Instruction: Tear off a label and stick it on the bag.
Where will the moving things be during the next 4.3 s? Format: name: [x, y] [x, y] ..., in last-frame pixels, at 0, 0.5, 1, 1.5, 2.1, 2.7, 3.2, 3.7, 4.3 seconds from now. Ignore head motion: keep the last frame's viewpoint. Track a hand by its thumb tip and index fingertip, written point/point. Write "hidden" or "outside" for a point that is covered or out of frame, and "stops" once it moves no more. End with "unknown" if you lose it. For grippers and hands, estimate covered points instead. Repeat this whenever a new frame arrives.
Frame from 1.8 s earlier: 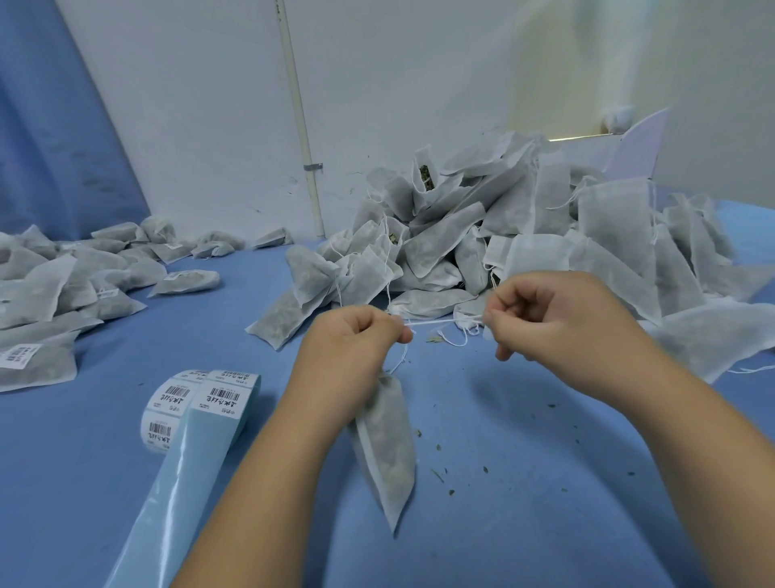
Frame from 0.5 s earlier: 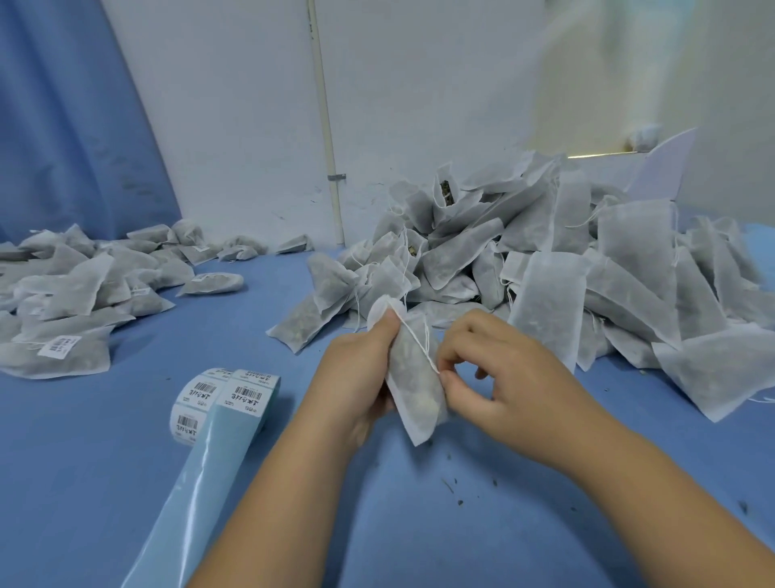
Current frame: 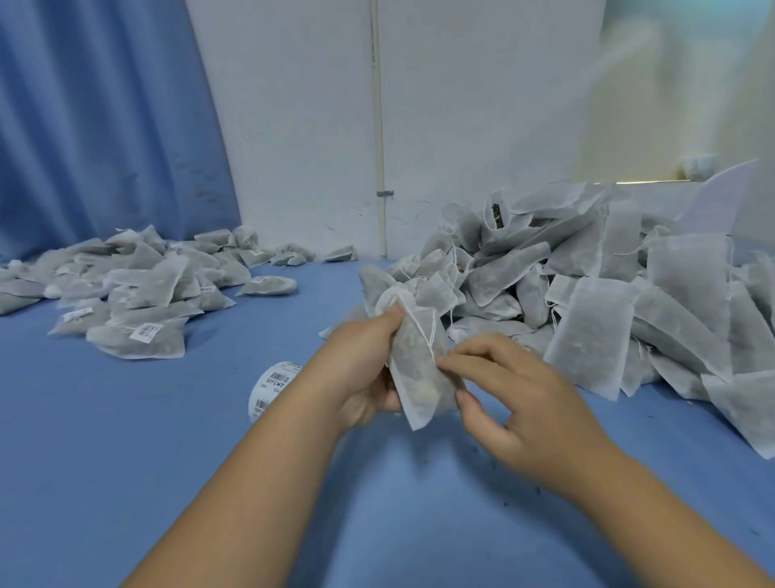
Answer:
white drawstring herb bag: [419, 361] [270, 337] [222, 408] [231, 434] [237, 446] [241, 457] [231, 444] [242, 464] [249, 470]
label roll with blue backing strip: [274, 390] [274, 390] [278, 387] [283, 386] [277, 384] [284, 387] [272, 381] [246, 388] [233, 392]
white barcode label: [314, 390] [314, 390] [309, 392] [305, 399] [308, 390] [308, 390] [310, 391] [302, 400] [307, 408]
left hand: [403, 314]/[422, 329] [291, 333]/[306, 328] [227, 408]/[255, 387] [233, 435]/[256, 419] [254, 450]/[268, 439] [249, 462]/[271, 451] [234, 448]/[252, 441] [249, 470]/[256, 466] [253, 476]/[266, 470]
right hand: [462, 386]/[438, 361] [321, 357]/[294, 338] [290, 403]/[298, 378] [292, 406]/[293, 386] [303, 400]/[296, 378] [308, 399]/[308, 382] [318, 406]/[305, 389] [303, 414]/[287, 417] [308, 432]/[310, 454]

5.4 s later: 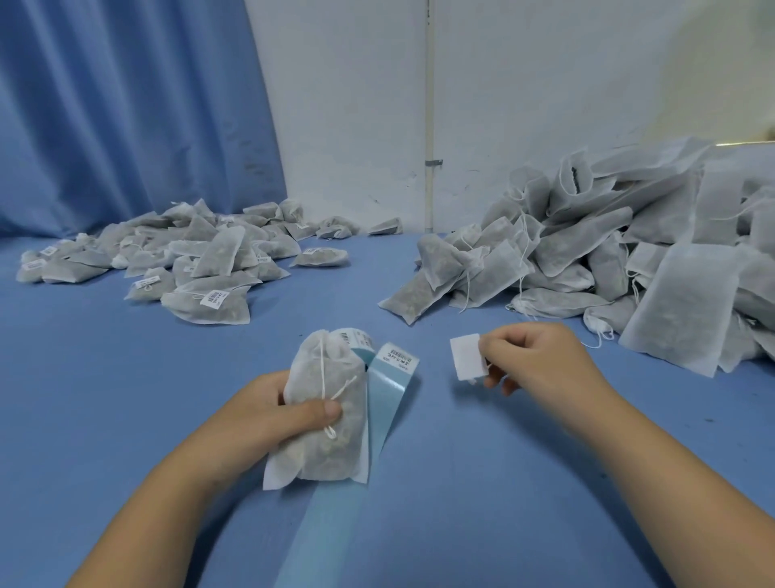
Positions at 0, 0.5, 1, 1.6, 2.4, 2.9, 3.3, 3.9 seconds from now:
white drawstring herb bag: [325, 410] [352, 353] [481, 345] [497, 380] [476, 359] [466, 355] [482, 360] [500, 346]
white barcode label: [469, 356] [512, 353] [567, 309] [527, 326] [494, 340] [493, 337] [504, 342] [515, 338]
left hand: [338, 410]/[345, 406] [385, 349]/[392, 346] [512, 335]/[518, 328] [500, 352]/[521, 352] [497, 349]/[519, 343] [491, 342]/[521, 347] [500, 336]/[517, 340] [521, 355]/[536, 333]
right hand: [484, 349]/[473, 365] [522, 344]/[513, 358] [585, 309]/[571, 310] [553, 323]/[545, 337] [514, 347]/[508, 358] [494, 359]/[483, 362] [502, 340]/[507, 337] [520, 316]/[517, 323]

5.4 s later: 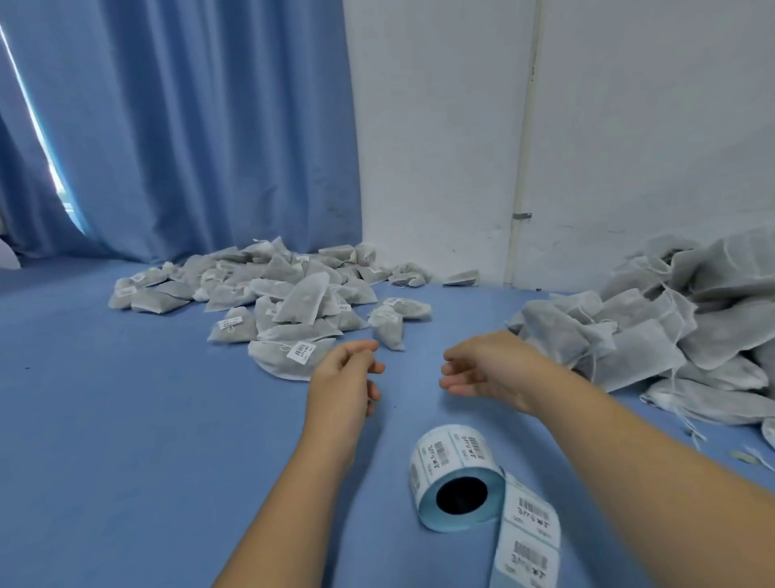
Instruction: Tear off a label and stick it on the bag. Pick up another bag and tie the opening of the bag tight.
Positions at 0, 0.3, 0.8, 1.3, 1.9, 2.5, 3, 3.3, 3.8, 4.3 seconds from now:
left hand: [365, 360]/[380, 346] [476, 336]/[504, 326] outside [758, 480]/outside outside outside outside outside outside outside
right hand: [445, 356]/[447, 363] [544, 384]/[539, 389] outside outside outside outside outside outside outside outside

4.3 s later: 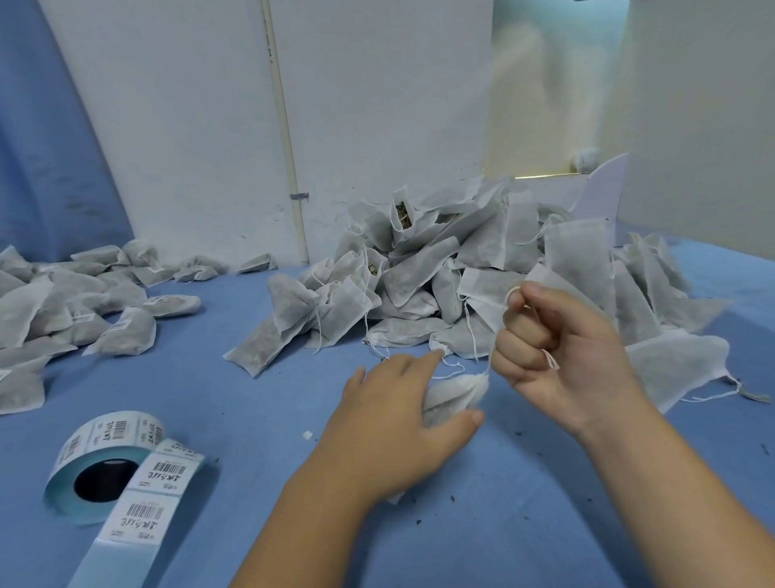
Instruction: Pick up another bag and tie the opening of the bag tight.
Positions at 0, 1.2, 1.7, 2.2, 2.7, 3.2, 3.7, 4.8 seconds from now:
white drawstring herb bag: [438, 406] [428, 436] [421, 441] [415, 446] [419, 446] [423, 445] [414, 449] [407, 458]
left hand: [479, 409]/[450, 343] [447, 337]/[482, 347] [411, 341]/[437, 324] [418, 330]/[439, 301] [467, 371]/[441, 409] [439, 347]/[452, 380] [425, 344]/[428, 375] [434, 335]/[438, 375]
right hand: [521, 291]/[518, 310] [466, 318]/[461, 331] [443, 339]/[443, 354] [445, 356]/[450, 371] [466, 353]/[466, 372] [442, 352]/[439, 364] [432, 356]/[423, 367] [442, 354]/[441, 365]

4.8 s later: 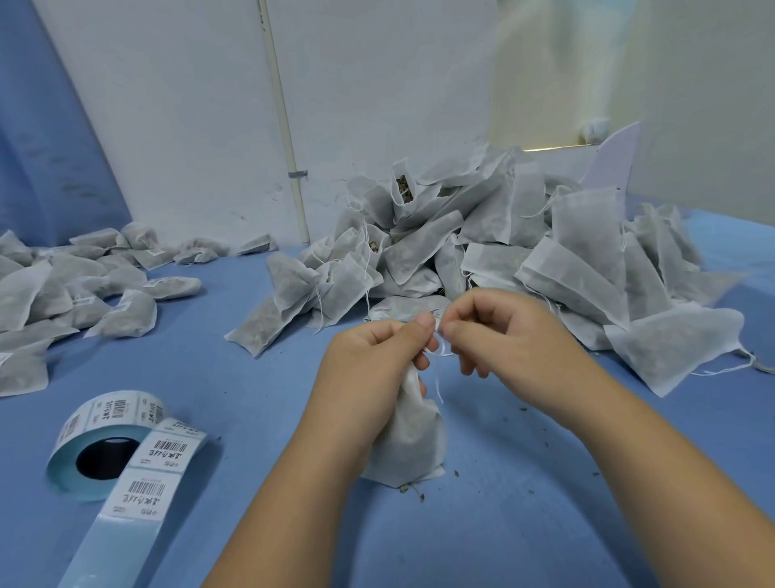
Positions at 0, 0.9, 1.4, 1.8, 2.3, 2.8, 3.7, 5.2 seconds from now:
white drawstring herb bag: [409, 434] [414, 441] [414, 445] [413, 444] [413, 445] [413, 444] [413, 439] [393, 427]
left hand: [436, 309]/[441, 349] [432, 317]/[436, 364] [438, 321]/[438, 368] [430, 314]/[436, 366] [433, 316]/[439, 363] [452, 349]/[448, 373] [442, 343]/[438, 369] [379, 324]/[386, 333]
right hand: [445, 328]/[444, 339] [434, 348]/[421, 358] [429, 347]/[429, 366] [431, 348]/[425, 364] [436, 336]/[439, 361] [441, 332]/[439, 346] [442, 322]/[445, 333] [462, 334]/[468, 348]

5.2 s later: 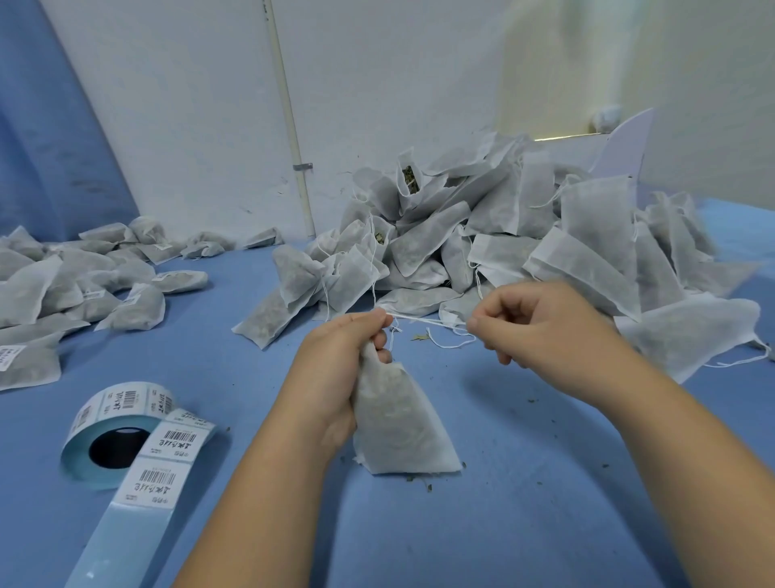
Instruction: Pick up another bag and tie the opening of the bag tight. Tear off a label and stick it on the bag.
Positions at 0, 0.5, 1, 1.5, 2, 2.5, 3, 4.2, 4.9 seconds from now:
white drawstring herb bag: [400, 418] [397, 415] [397, 408] [401, 382] [413, 364] [283, 347] outside outside outside
left hand: [385, 315]/[392, 324] [382, 360]/[383, 316] [374, 331]/[395, 355] [413, 375]/[430, 360] [420, 369]/[428, 344] [286, 351]/[301, 321] outside outside/[111, 527] outside/[73, 578]
right hand: [469, 324]/[476, 339] [433, 338]/[439, 352] [418, 396]/[419, 401] [412, 378]/[411, 385] [438, 340]/[430, 344] [381, 354]/[377, 370] [186, 395]/[173, 403] [155, 457]/[162, 443] [113, 511]/[119, 510]

